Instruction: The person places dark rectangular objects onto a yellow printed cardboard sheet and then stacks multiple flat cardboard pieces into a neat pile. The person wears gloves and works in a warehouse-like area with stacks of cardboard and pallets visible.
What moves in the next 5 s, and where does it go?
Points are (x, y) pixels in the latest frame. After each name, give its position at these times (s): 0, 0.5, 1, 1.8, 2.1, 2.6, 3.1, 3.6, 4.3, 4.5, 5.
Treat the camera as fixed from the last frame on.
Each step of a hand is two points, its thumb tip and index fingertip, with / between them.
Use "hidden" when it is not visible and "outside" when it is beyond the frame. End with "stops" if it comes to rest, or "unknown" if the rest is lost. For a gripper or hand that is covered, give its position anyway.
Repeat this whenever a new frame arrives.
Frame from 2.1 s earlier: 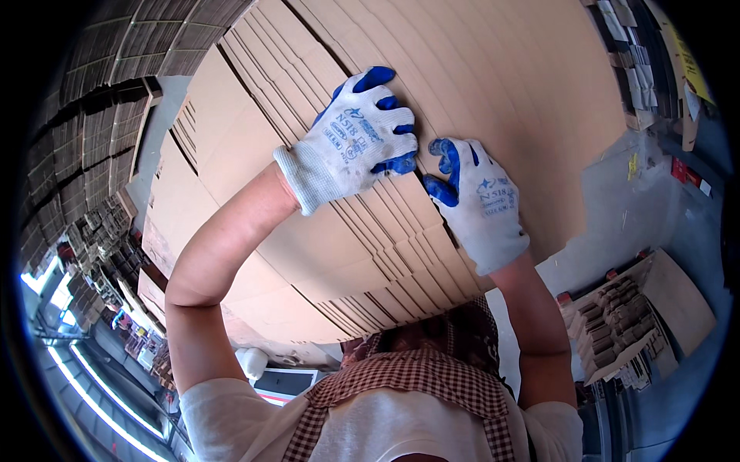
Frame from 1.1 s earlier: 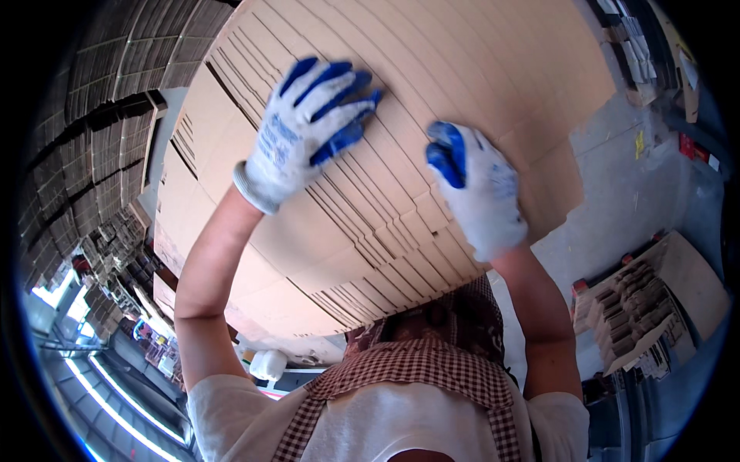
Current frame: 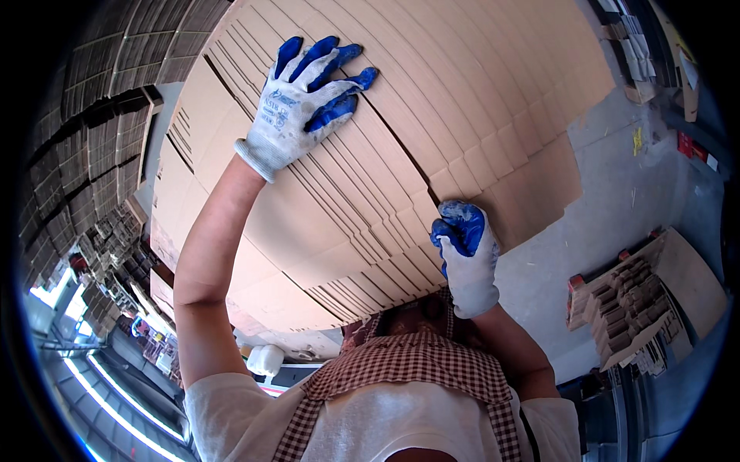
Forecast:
fanned stack of flat brown cardboard sheets: (384, 139) (385, 138) (382, 128) (375, 139) (368, 145) (366, 150) (369, 150) (376, 152) (375, 150) (375, 148) (356, 147)
left hand: (342, 110)/(354, 84) (348, 109)/(359, 84) (391, 143)/(422, 122) (361, 141)/(378, 112) (321, 140)/(339, 106) (330, 145)/(337, 111) (342, 146)/(347, 102) (355, 150)/(352, 101) (359, 141)/(357, 97) (360, 142)/(359, 97) (328, 207)/(329, 172)
right hand: (433, 236)/(459, 209) (448, 219)/(465, 197) (455, 155)/(468, 127) (455, 156)/(468, 128) (435, 213)/(445, 185) (418, 263)/(428, 244) (433, 256)/(441, 238) (437, 250)/(447, 230) (425, 263)/(437, 236) (423, 255)/(436, 231) (417, 251)/(434, 227)

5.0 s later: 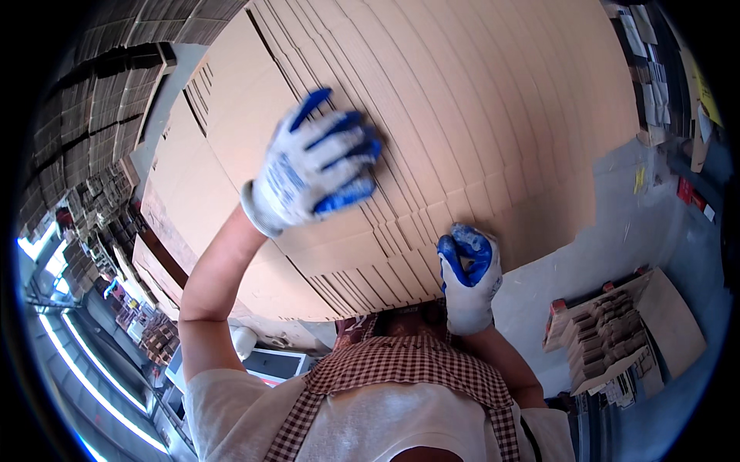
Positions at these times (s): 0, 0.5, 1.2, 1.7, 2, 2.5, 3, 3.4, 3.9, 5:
fanned stack of flat brown cardboard sheets: (400, 132) (393, 139) (387, 148) (390, 151) (373, 157) (358, 166) (355, 172) (362, 170) (360, 168) (354, 168)
left hand: (362, 187)/(371, 151) (388, 246)/(414, 177) unknown
right hand: (439, 247)/(460, 225) (425, 186)/(444, 138) (421, 192)/(438, 142) (414, 190)/(431, 136) (411, 189)/(424, 133) (409, 192)/(416, 136) (368, 204)/(381, 149) (373, 197)/(384, 140) (376, 189)/(392, 133) (381, 195)/(388, 134)

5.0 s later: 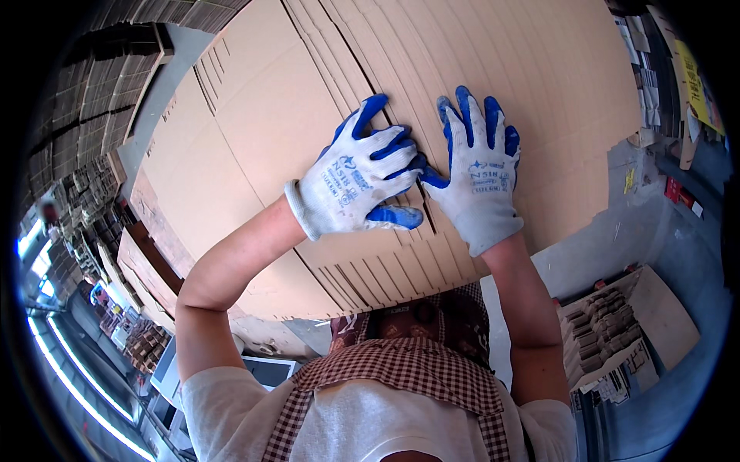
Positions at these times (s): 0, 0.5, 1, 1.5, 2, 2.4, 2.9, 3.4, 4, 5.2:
fanned stack of flat brown cardboard sheets: (405, 132) (406, 133) (401, 137) (392, 135) (392, 137) (386, 139) (393, 147) stops
left hand: (415, 220)/(413, 172) (413, 221)/(404, 190) (417, 206)/(412, 188) (408, 199)/(408, 196) (391, 197)/(398, 189) (383, 228)/(395, 190) (402, 224)/(415, 170) (373, 211)/(374, 154) (373, 213)/(376, 157) (375, 216)/(379, 160)
right hand: (426, 166)/(444, 99) (429, 164)/(444, 103) (436, 175)/(447, 106) (428, 175)/(444, 104) (427, 171)/(441, 103) (423, 166)/(440, 104) (426, 164)/(435, 107) (390, 161)/(405, 104) (386, 172)/(407, 110) (392, 169)/(406, 110)

